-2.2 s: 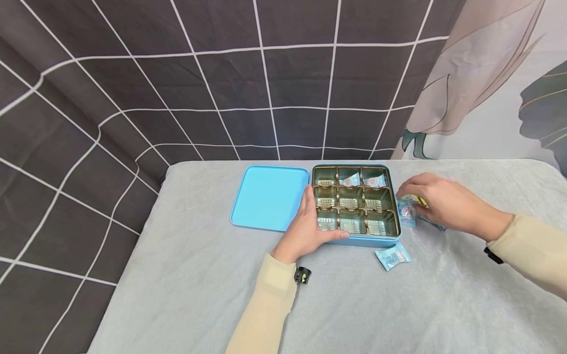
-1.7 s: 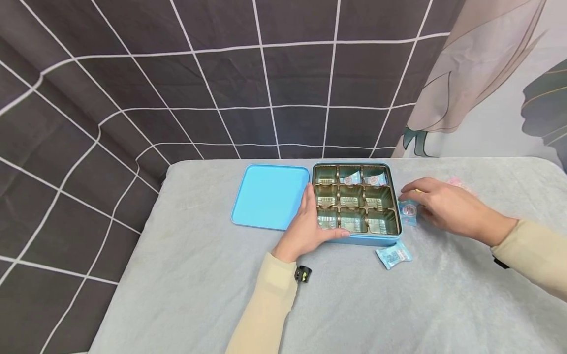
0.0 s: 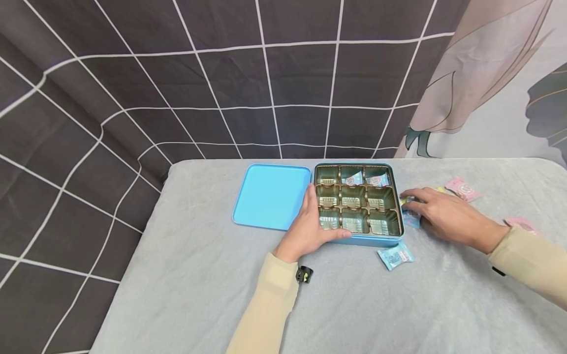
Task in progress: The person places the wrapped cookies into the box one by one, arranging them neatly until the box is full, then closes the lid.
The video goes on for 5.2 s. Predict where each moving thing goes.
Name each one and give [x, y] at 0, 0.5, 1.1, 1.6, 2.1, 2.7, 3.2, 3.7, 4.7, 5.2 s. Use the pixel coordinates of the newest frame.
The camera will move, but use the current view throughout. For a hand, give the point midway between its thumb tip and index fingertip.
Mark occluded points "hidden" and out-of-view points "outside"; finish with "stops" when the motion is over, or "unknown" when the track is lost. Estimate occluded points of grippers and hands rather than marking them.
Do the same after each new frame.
blue wrapped cookie: [411, 215] [412, 212] [413, 205] [417, 200] [421, 192] [419, 186] [410, 180] [391, 178] [365, 172] [352, 169]
right hand: [417, 213] [420, 211] [424, 208] [429, 203] [433, 196] [430, 190] [419, 185] [398, 181] [373, 174] [359, 170]

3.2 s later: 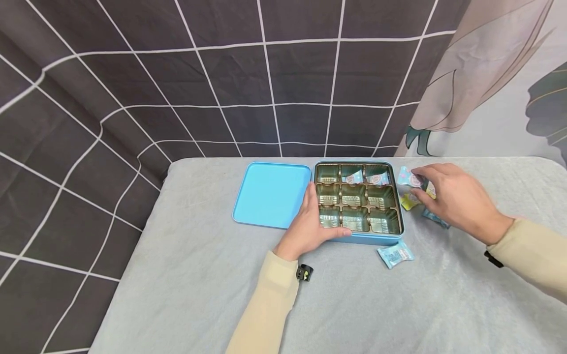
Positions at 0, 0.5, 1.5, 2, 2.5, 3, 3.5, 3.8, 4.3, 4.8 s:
blue wrapped cookie: [410, 179] [392, 176] [366, 171] [352, 167] [346, 168] [339, 171] [337, 173] [335, 174] [331, 176] [327, 179]
right hand: [419, 183] [399, 180] [373, 173] [359, 169] [353, 170] [346, 172] [344, 174] [341, 174] [334, 176] [330, 179]

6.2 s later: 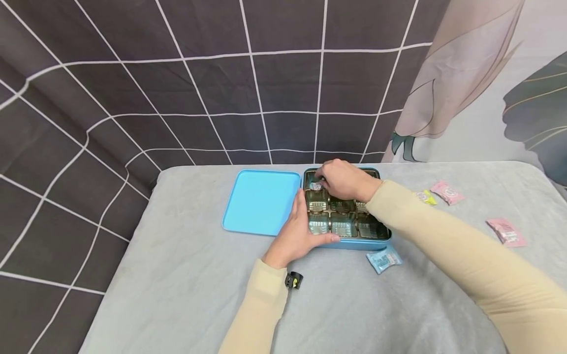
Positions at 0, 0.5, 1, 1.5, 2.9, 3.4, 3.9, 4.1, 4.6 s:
right hand: [322, 180] [333, 176] [349, 177] [378, 190] [385, 253] [381, 272] [377, 268] [378, 268] [383, 269]

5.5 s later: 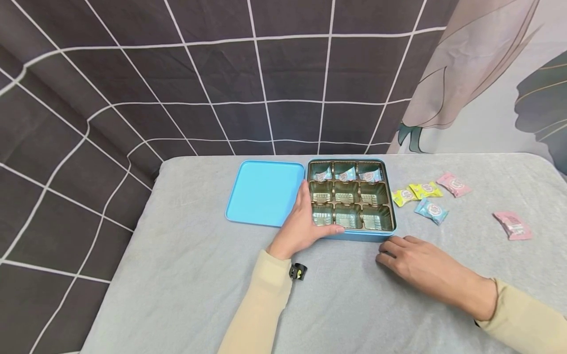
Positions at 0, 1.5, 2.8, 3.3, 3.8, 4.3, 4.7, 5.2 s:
blue wrapped cookie: hidden [373, 254] [375, 244] [373, 234] [390, 214] [393, 200] [390, 195] [389, 192]
right hand: [392, 261] [379, 264] [385, 247] [381, 236] [403, 217] [406, 203] [402, 198] [399, 193]

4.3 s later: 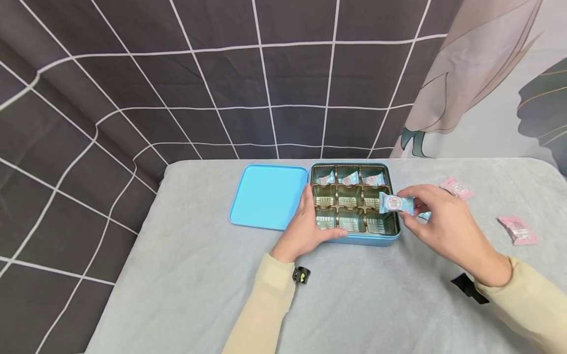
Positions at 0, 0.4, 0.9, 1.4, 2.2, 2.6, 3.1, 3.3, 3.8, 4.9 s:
blue wrapped cookie: [396, 204] [394, 198] [392, 195] [389, 193] [381, 197] [378, 198] [376, 199] stops
right hand: [410, 206] [405, 201] [402, 197] [397, 195] [390, 196] [383, 197] [380, 198] stops

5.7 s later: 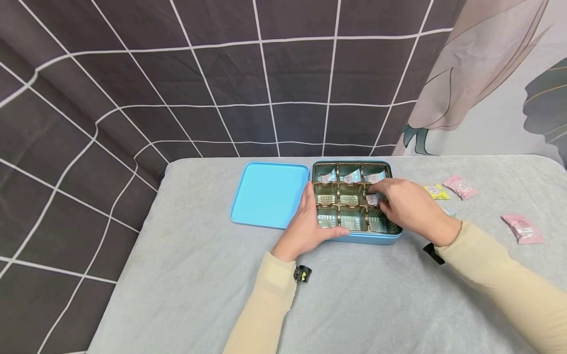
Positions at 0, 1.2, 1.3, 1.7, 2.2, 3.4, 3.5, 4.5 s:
right hand: [379, 197] [392, 191] [398, 190] [422, 191] [445, 198] [444, 214] stops

